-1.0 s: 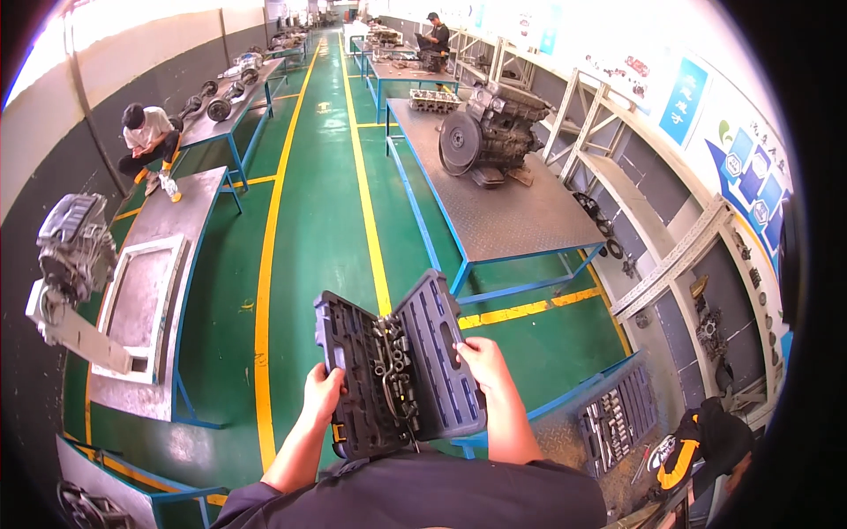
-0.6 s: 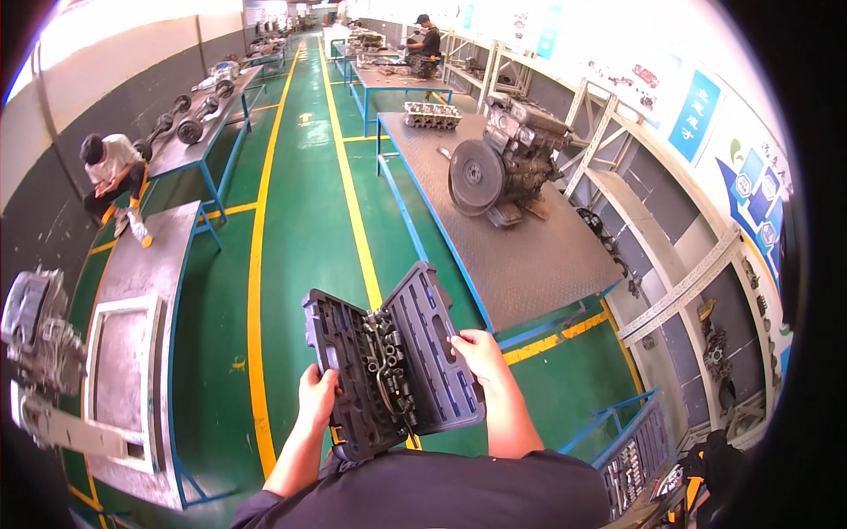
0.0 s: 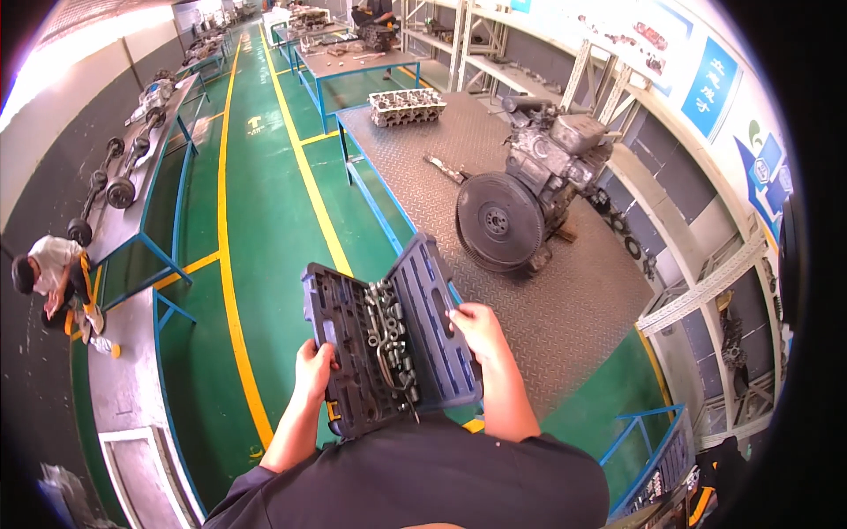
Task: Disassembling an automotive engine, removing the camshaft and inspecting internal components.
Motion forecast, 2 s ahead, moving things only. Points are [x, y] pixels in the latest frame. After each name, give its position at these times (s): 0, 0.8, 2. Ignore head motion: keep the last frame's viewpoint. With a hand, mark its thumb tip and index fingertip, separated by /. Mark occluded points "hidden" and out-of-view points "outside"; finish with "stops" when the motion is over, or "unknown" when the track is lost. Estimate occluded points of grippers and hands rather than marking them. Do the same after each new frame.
open blue socket set case: [392, 341] [368, 145] [412, 162]
left hand: [330, 347]/[332, 353] [336, 138]/[336, 144] [385, 138]/[386, 140]
right hand: [451, 316]/[449, 321] [417, 142]/[416, 147] [445, 194]/[440, 200]

